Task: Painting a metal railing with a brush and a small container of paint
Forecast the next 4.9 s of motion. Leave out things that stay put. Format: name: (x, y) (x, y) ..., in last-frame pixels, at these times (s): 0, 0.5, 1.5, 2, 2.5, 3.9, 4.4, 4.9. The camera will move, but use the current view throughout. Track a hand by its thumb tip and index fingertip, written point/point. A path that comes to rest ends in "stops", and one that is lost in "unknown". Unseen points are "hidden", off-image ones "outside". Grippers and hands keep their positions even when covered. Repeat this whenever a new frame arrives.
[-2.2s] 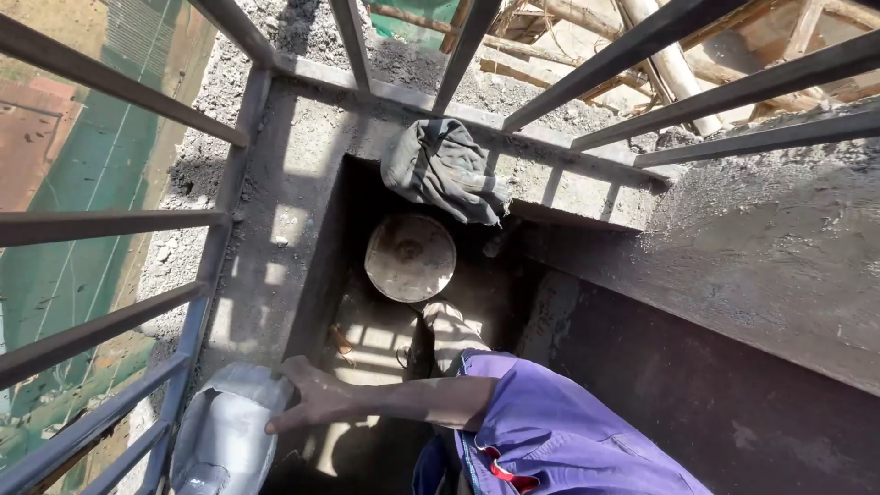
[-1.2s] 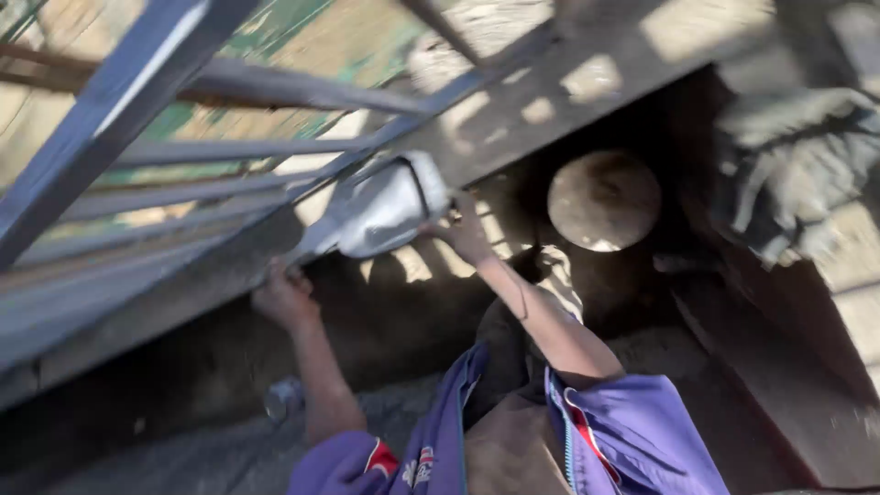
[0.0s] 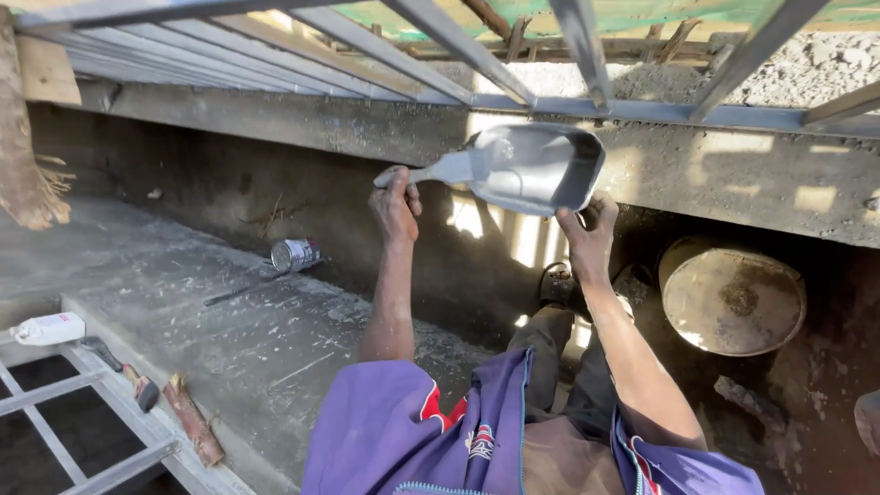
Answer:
grey paintbrush: (443, 169) (429, 170) (429, 195) (821, 164) outside outside outside outside
cut plastic paint container: (536, 168) (516, 162) (505, 155) stops
left hand: (402, 174)/(406, 175) (390, 177)/(396, 187) (388, 216)/(401, 228) (727, 204)/(724, 149) outside (833, 214)/(821, 200) outside/(834, 182) outside
right hand: (554, 205)/(587, 193) (538, 193)/(571, 180) (650, 246)/(676, 220) outside outside outside outside outside

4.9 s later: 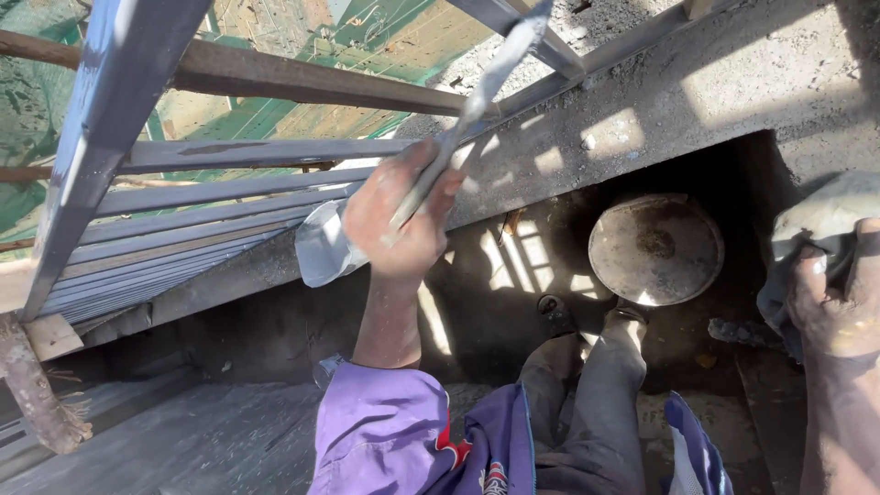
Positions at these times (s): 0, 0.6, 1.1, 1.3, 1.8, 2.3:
grey paintbrush: (474, 110) (498, 127) (524, 137) (513, 131) (399, 121) (293, 193)
left hand: (454, 174)/(442, 155) (487, 190)/(471, 167) (503, 193)/(492, 171) (499, 179)/(484, 172) (373, 220)/(349, 195) (306, 301)/(278, 290)
right hand: (863, 230)/(835, 232) (808, 253)/(811, 237) (800, 269)/(798, 252) (800, 267)/(801, 253) (798, 244)/(798, 233) (794, 239)/(802, 222)

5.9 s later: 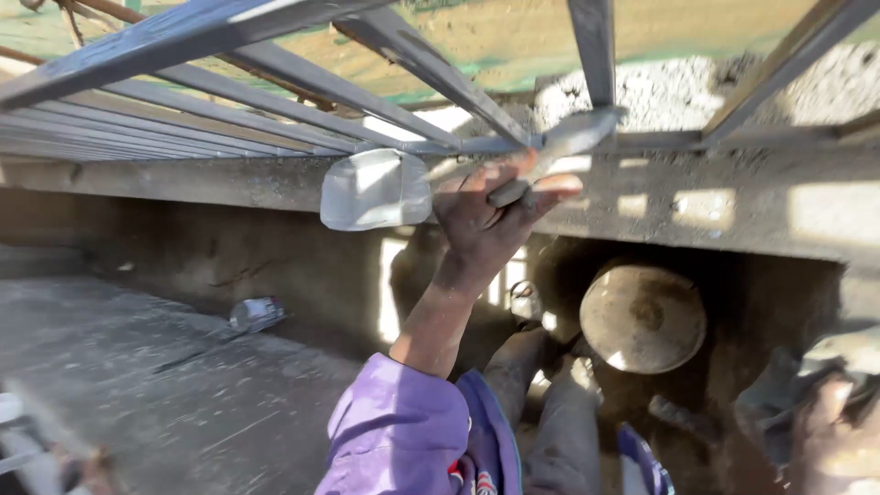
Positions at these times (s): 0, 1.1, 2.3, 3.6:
grey paintbrush: (557, 148) (537, 84) (513, 173) (549, 144)
left hand: (549, 192)/(522, 173) (493, 146)/(496, 136) (496, 193)/(499, 182) (533, 156)/(545, 147)

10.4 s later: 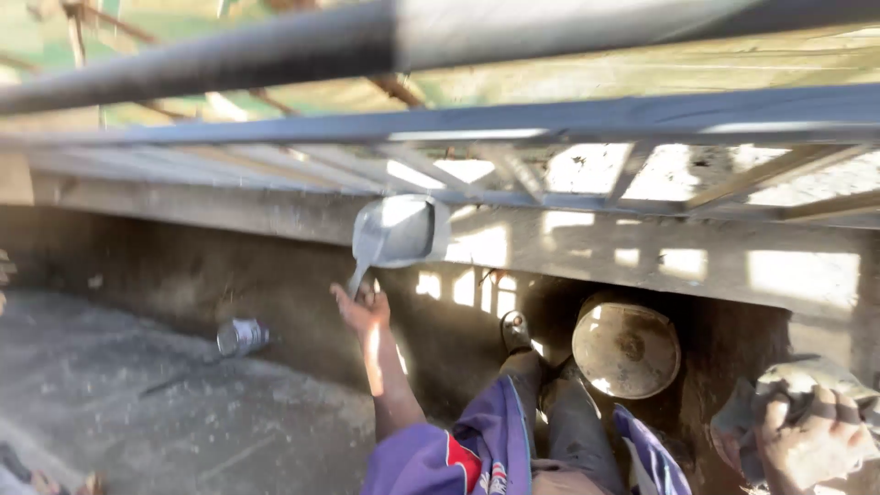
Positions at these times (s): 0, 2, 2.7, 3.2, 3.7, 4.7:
grey paintbrush: (364, 254) (356, 243) (320, 257) (554, 292) (644, 238) (700, 248)
left hand: (330, 285)/(353, 289) (319, 243)/(320, 244) (291, 284)/(298, 289) (502, 297)/(512, 304) (620, 262)/(653, 254) (724, 287)/(687, 262)

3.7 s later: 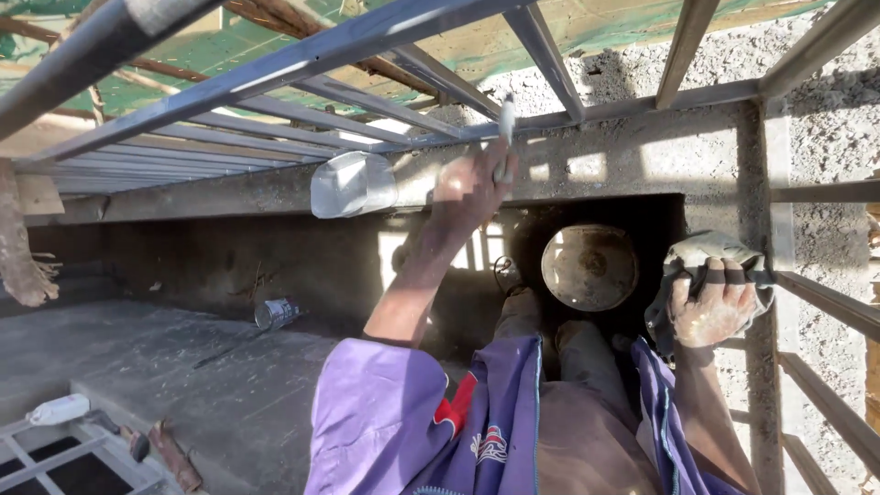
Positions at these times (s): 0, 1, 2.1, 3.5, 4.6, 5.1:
grey paintbrush: (505, 133) (472, 118) (440, 107) (520, 125) (528, 126) hidden
left hand: (497, 161)/(508, 145) (498, 146)/(471, 133) (476, 144)/(469, 154) (523, 142)/(513, 154) (535, 126)/(536, 110) (535, 128)/(533, 125)

